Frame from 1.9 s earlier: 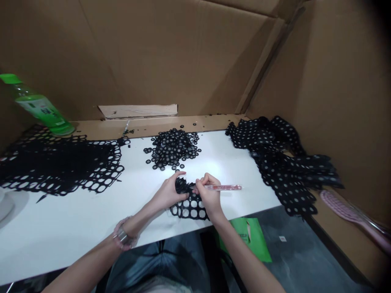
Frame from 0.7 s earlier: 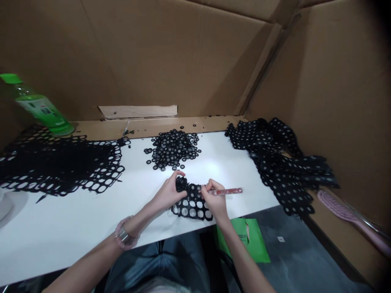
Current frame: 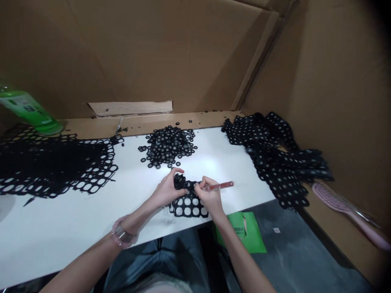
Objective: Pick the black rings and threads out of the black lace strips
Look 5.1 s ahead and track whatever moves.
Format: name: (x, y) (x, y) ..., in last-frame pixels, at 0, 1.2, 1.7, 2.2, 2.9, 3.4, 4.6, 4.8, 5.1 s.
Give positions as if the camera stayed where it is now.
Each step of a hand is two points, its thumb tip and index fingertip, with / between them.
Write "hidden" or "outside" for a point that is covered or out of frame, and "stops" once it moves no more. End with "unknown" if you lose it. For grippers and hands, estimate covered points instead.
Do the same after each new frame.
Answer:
pink craft knife: (216, 187) (223, 189) (219, 194) (217, 194) (238, 195) (219, 184) hidden hidden (174, 176)
black lace strip: (188, 199) (189, 200) (187, 202) (186, 202) (181, 189) (178, 194) (230, 208) (207, 197) (179, 186)
left hand: (186, 190)/(184, 174) (193, 192)/(189, 184) (189, 194)/(187, 188) (189, 195)/(187, 188) (182, 180)/(176, 175) (164, 194)/(168, 184) (259, 129)/(245, 138) (177, 161)/(167, 165) (140, 190)/(136, 193)
right hand: (197, 186)/(203, 192) (201, 186)/(208, 192) (200, 191)/(206, 197) (198, 191)/(205, 198) (229, 177)/(219, 183) (190, 173)/(204, 171) unknown

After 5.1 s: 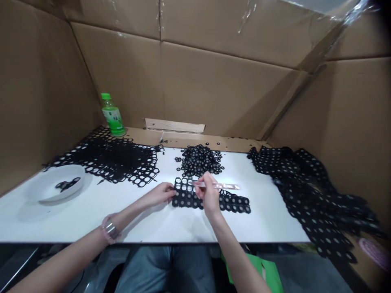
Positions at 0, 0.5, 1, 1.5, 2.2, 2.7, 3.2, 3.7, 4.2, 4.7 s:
pink craft knife: (217, 186) (204, 185) (199, 186) (202, 185) (198, 187) (198, 186) (191, 192) (215, 191) (214, 203) (236, 204)
black lace strip: (211, 198) (209, 197) (208, 196) (208, 195) (207, 196) (207, 196) (206, 195) (200, 195) (199, 200) (208, 191)
left hand: (179, 193)/(174, 195) (179, 192)/(172, 197) (178, 193)/(175, 197) (178, 192)/(176, 196) (175, 193)/(168, 197) (175, 193)/(170, 198) (174, 193)/(174, 196) (177, 183)/(176, 189) (187, 179)/(181, 183) (178, 147)/(176, 158)
right hand: (206, 173)/(204, 184) (184, 184)/(191, 189) (181, 186)/(187, 191) (183, 183)/(190, 189) (179, 186)/(186, 191) (179, 184)/(185, 190) (175, 188)/(181, 195) (198, 172)/(197, 180) (193, 181)/(206, 186) (213, 180)/(227, 190)

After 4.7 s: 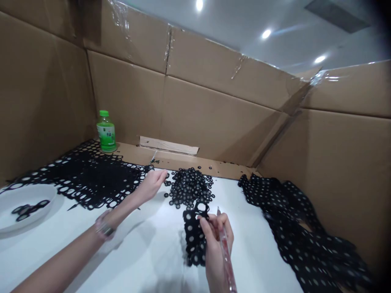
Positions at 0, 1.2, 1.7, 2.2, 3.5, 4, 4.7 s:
pink craft knife: (225, 252) (244, 266) (228, 269) (248, 256) (254, 274) (245, 270) (239, 277)
black lace strip: (195, 232) (168, 239) (177, 258) (195, 253) (197, 251) (198, 241) (206, 235)
left hand: (170, 174)/(165, 186) (189, 209)/(190, 213) (195, 232)/(184, 241) (191, 178)/(189, 182) (184, 183)/(178, 194) (207, 212)/(204, 222) (199, 209)/(191, 222)
right hand: (202, 218)/(216, 231) (204, 245)/(220, 230) (197, 231)/(216, 247) (223, 232)/(225, 224) (225, 233)/(229, 222) (217, 229)/(225, 220) (220, 228)/(224, 236)

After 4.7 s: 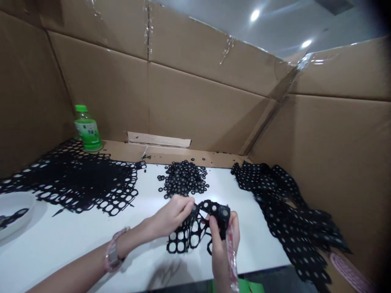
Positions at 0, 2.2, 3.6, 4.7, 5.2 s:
pink craft knife: (232, 259) hidden (245, 255) hidden (248, 253)
black lace strip: (200, 224) (207, 227) (210, 230) hidden (210, 227)
left hand: (192, 200)/(185, 213) (206, 212)/(202, 217) (204, 213)/(200, 215) (183, 179)/(181, 180) (203, 212)/(198, 215)

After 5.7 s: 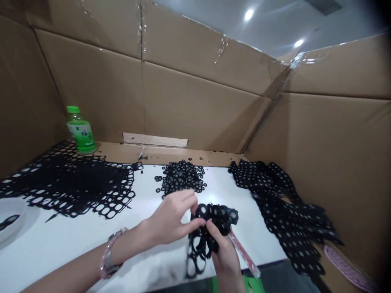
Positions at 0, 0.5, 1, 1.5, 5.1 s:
pink craft knife: (242, 251) (244, 259) (248, 244) (244, 208) (226, 153)
black lace strip: (209, 228) (214, 223) (218, 226) (206, 192) (197, 148)
left hand: (203, 215)/(194, 213) (207, 218)/(196, 221) (177, 172)/(175, 176) (193, 180)/(199, 182) (167, 141)/(178, 151)
right hand: (210, 219)/(208, 216) (209, 218)/(209, 210) (219, 216)/(221, 215) (207, 183)/(206, 180) (194, 146)/(192, 147)

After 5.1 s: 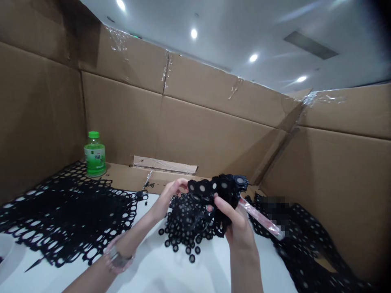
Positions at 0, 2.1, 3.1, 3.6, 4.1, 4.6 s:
pink craft knife: (260, 216) hidden (290, 234) (300, 261) outside outside
black lace strip: (217, 195) (208, 196) (251, 205) (247, 222) outside outside
left hand: (182, 182)/(192, 192) (189, 194)/(193, 201) (170, 178)/(165, 190) (179, 204)/(175, 208) outside outside

